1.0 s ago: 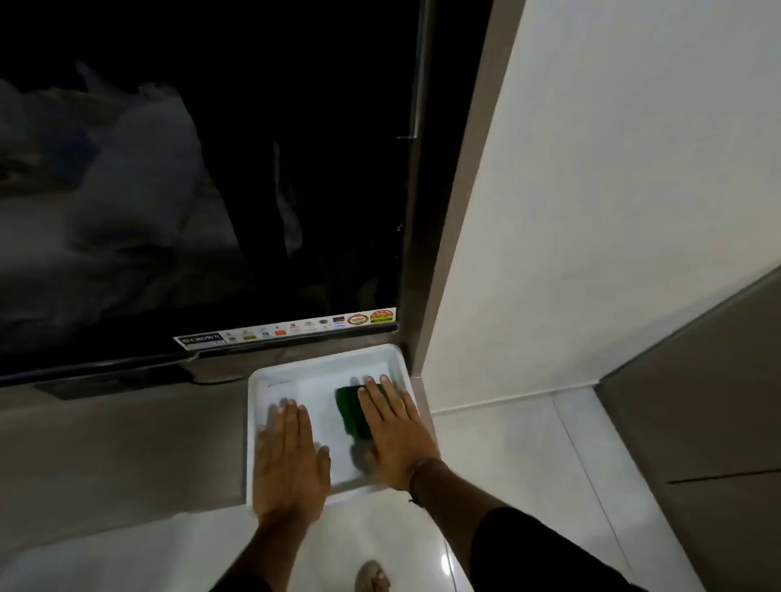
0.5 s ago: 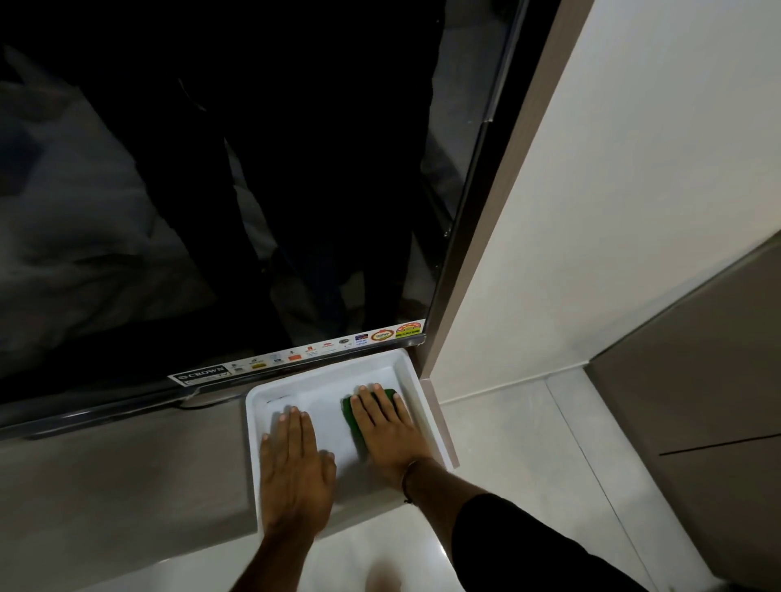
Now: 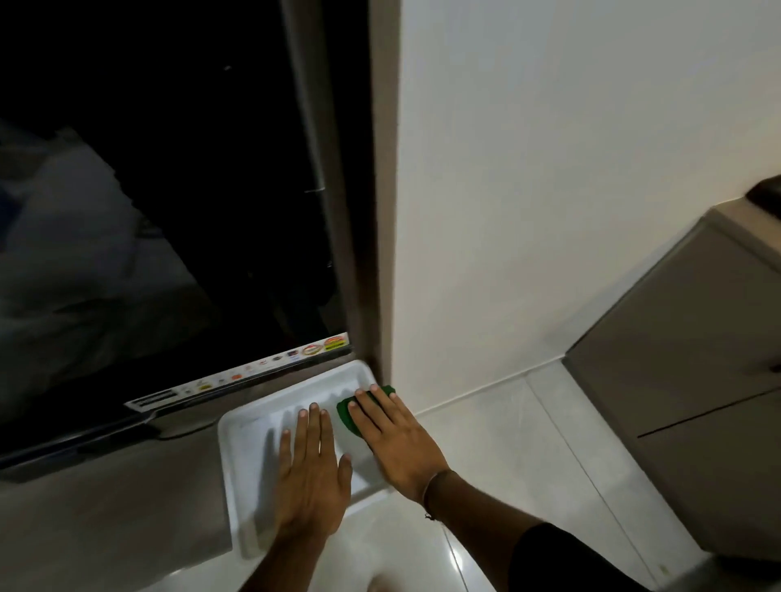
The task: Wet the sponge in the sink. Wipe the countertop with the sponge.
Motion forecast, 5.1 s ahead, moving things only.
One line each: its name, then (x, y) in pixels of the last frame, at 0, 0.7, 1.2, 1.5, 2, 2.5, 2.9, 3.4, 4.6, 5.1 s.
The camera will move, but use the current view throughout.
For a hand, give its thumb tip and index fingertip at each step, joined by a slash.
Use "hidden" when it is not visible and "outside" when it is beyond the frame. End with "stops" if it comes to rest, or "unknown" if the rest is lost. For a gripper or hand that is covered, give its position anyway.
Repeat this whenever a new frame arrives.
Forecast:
green sponge: (362, 410) outside outside outside outside outside outside outside outside outside
left hand: (351, 443)/(324, 421) outside outside outside outside stops
right hand: (371, 440)/(355, 399) outside outside outside outside outside outside outside outside outside

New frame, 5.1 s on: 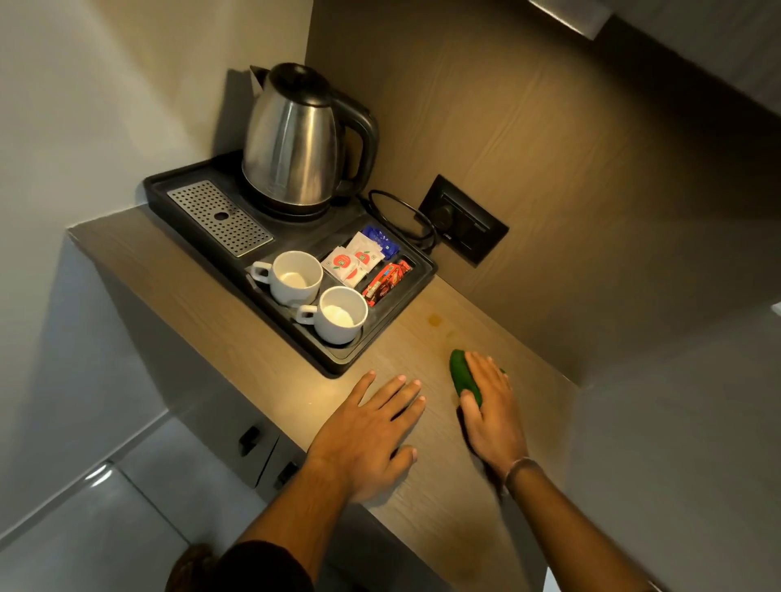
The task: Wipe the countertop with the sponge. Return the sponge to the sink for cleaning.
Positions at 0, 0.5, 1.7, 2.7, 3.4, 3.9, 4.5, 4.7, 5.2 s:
green sponge: (470, 375) (472, 334) (482, 415) (427, 449) outside hidden hidden hidden hidden
left hand: (419, 444)/(423, 393) (418, 443)/(424, 392) (419, 443)/(425, 392) (312, 489)/(312, 406) outside unknown
right hand: (470, 385)/(473, 348) (468, 344)/(475, 318) (482, 435)/(482, 390) (403, 477)/(427, 421) outside unknown

